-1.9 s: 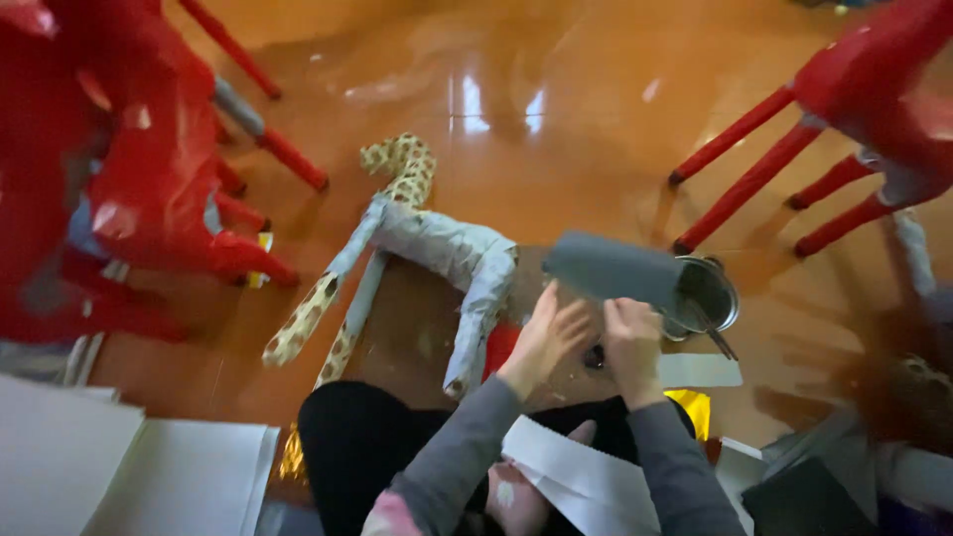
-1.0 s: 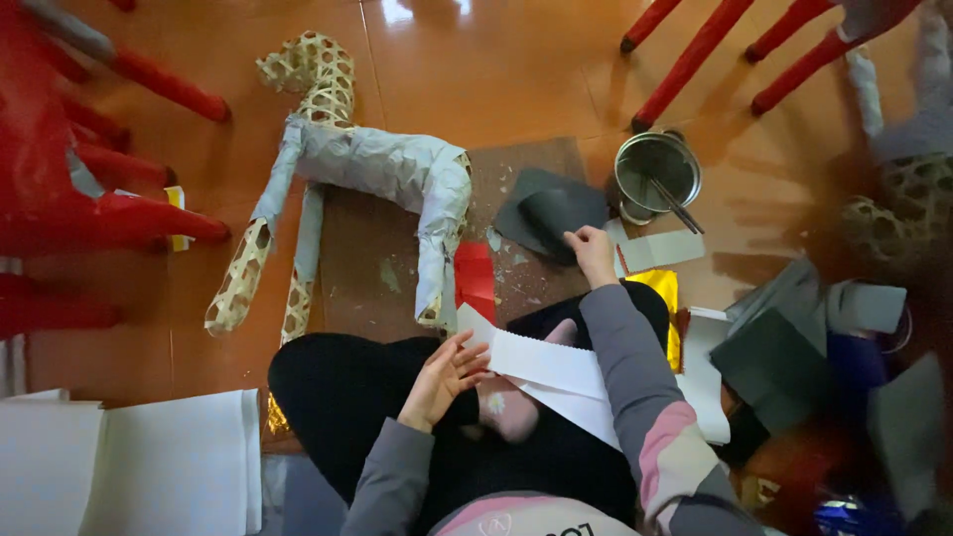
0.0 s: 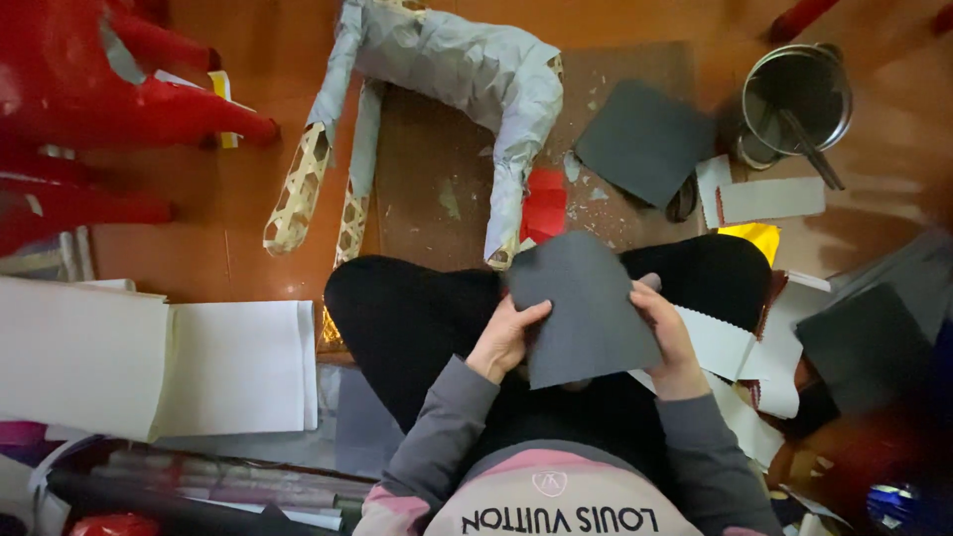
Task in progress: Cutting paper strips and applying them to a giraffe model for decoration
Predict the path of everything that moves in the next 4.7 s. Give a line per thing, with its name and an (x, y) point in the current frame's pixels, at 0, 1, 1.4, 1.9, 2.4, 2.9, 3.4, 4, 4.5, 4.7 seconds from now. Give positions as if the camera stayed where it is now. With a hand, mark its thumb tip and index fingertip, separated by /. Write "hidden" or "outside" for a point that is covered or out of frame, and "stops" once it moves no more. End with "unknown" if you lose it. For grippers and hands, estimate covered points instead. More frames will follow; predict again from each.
dark grey paper sheet: (581, 310) (469, 238) (481, 238) (503, 242) (518, 255) (518, 247) (502, 248) (499, 250) (502, 246) (500, 265)
red paper strip with white back: (715, 342) (715, 342) (715, 342) (715, 342) (715, 342) (715, 342) (715, 342) (668, 333) (676, 323) (694, 198)
left hand: (545, 303)/(535, 285) (455, 259)/(472, 250) (504, 253)/(482, 247) (516, 212)/(494, 196) (526, 225)/(506, 201) (522, 229)/(507, 212) (520, 225)/(504, 211) (522, 220)/(511, 224) (523, 225)/(507, 226) (522, 231)/(507, 231)
right hand: (634, 293)/(624, 278) (511, 252)/(515, 248) (510, 215)/(526, 204) (507, 217)/(516, 205) (567, 263)/(568, 229) (514, 245)/(523, 245) (511, 236)/(516, 226) (546, 278)/(560, 255) (582, 231)/(583, 225) (725, 139)/(723, 131)

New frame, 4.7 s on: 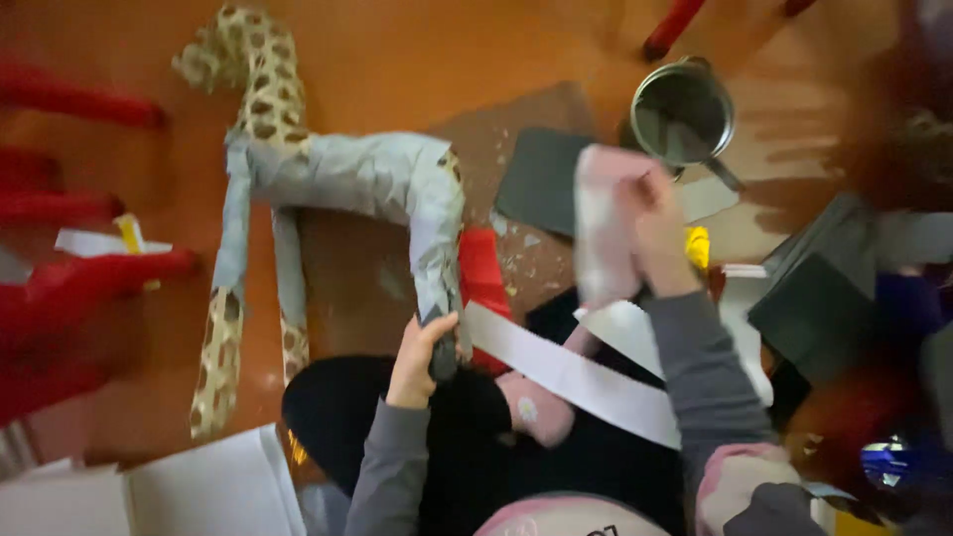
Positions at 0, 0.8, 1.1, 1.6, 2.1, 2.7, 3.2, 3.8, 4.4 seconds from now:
bamboo giraffe model: (354, 173) (353, 191) (360, 183) (363, 179) (363, 179) (363, 179) (363, 179) (369, 179) (373, 181)
dark grey paper sheet: (442, 354) (451, 357) (460, 348) (459, 359) (457, 373) stops
red paper strip with white back: (608, 246) (637, 193) (629, 185) (532, 323) (489, 330) (511, 314) (509, 313) (524, 302) (520, 339)
left hand: (455, 315)/(442, 316) (454, 321)/(454, 310) (454, 309)/(454, 306) (389, 330)/(406, 316) (424, 338)/(426, 342) (420, 328)/(428, 340) (436, 339)/(434, 316) (473, 337)/(439, 304) (425, 347)/(362, 326)
right hand: (618, 189)/(614, 184) (640, 123)/(638, 134) (622, 137)/(616, 115) (444, 358)/(422, 338) (474, 391)/(479, 395) (485, 327)/(496, 311) (483, 324)/(490, 317) (425, 318)/(441, 316) (415, 317)/(449, 278)

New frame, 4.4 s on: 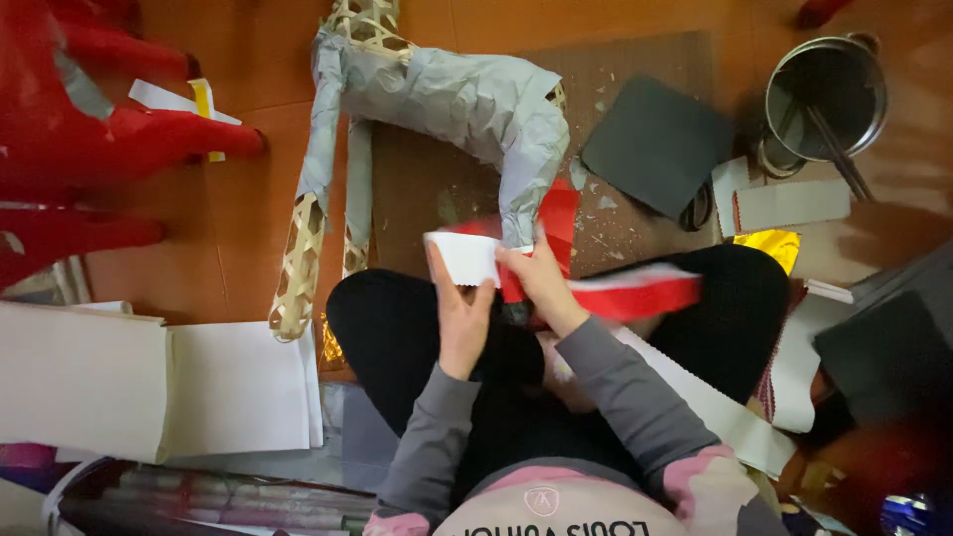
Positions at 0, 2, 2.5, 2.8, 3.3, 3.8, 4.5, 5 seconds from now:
bamboo giraffe model: (459, 101) (446, 105) (434, 115) (440, 106) (441, 113) (441, 101) (440, 109) (449, 110)
red paper strip with white back: (596, 295) (578, 267) (590, 231) (582, 227) (576, 229) (594, 211) (456, 220) (568, 222)
left hand: (490, 281)/(431, 245) (493, 259)/(437, 222) (576, 263)/(577, 210) (526, 238)/(488, 208) (530, 247)/(501, 219) (527, 248)/(488, 217) (463, 215)/(424, 184) (520, 224)/(479, 189)
right hand: (484, 249)/(523, 218) (484, 234)/(493, 226) (524, 237)/(538, 231) (556, 230)/(557, 229) (612, 192)/(651, 152) (515, 151)/(568, 123) (493, 226)/(515, 216) (554, 214)/(563, 211)

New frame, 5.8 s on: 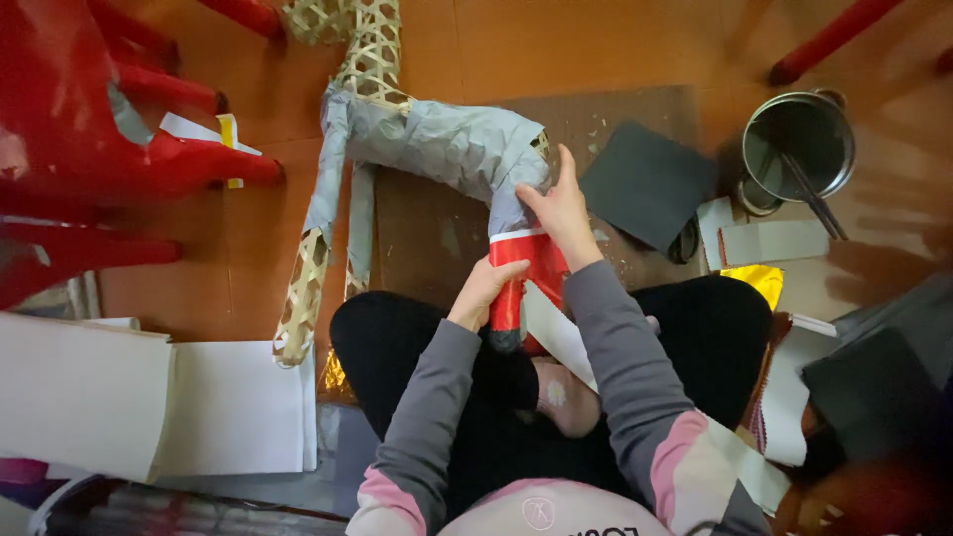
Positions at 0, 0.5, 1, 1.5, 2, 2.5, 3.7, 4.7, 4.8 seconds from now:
bamboo giraffe model: (444, 146) (449, 148) (452, 152) (457, 139) (454, 154) (451, 167) (446, 158) (443, 149) (447, 147)
red paper strip with white back: (517, 261) (510, 261) (510, 263) (523, 252) (514, 282) (513, 293) (512, 264) stops
thin dark glue stick: (813, 198) (813, 198) (813, 198) (831, 171) (806, 157) (805, 177) (546, 234) (804, 188) (804, 188)
left hand: (528, 262)/(517, 258) (525, 277)/(489, 226) (511, 240)/(466, 197) (515, 205)/(483, 152) (524, 199)/(513, 202) (528, 204)/(525, 186) (518, 229)/(500, 173) (505, 226)/(502, 169) (512, 213)/(505, 165)
right hand: (516, 191)/(559, 148) (510, 231)/(509, 232) (526, 217)/(510, 225) (749, 174)/(753, 178) (788, 181)/(791, 185) (789, 202)/(787, 198) (594, 268)/(580, 253) (787, 223)/(777, 207) (830, 216)/(826, 214)

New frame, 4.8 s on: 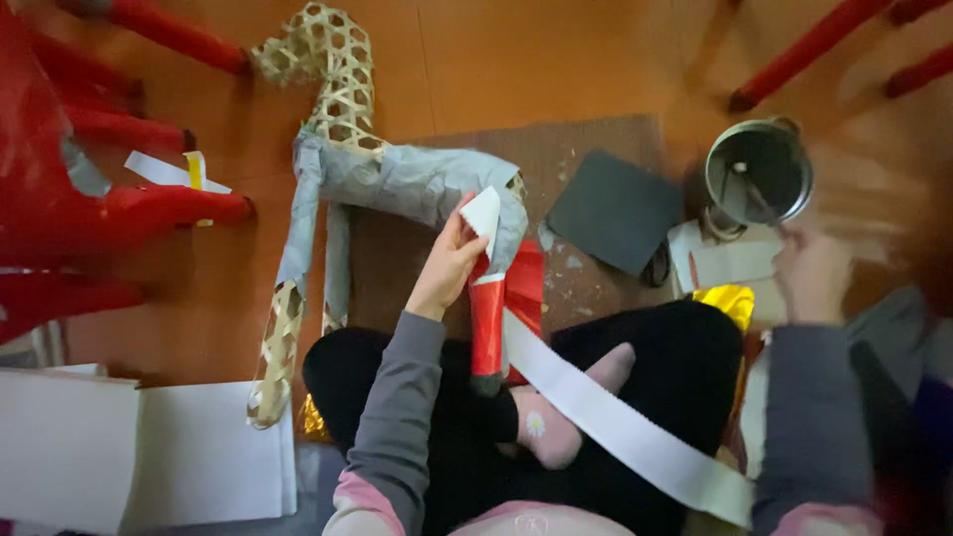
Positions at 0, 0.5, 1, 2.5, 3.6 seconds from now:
bamboo giraffe model: (417, 182) (417, 187) (414, 185) (416, 183) (443, 148)
red paper strip with white back: (487, 295) (489, 278) (491, 263) (491, 266) (505, 228)
left hand: (484, 246)/(476, 198) (463, 215)/(480, 195) (497, 292)/(469, 263) (493, 286)/(473, 261) (269, 323)/(270, 298)
right hand: (791, 243)/(787, 239) (508, 237)/(526, 233) (531, 216)/(529, 227) (509, 208)/(508, 211) (506, 305)/(512, 267)

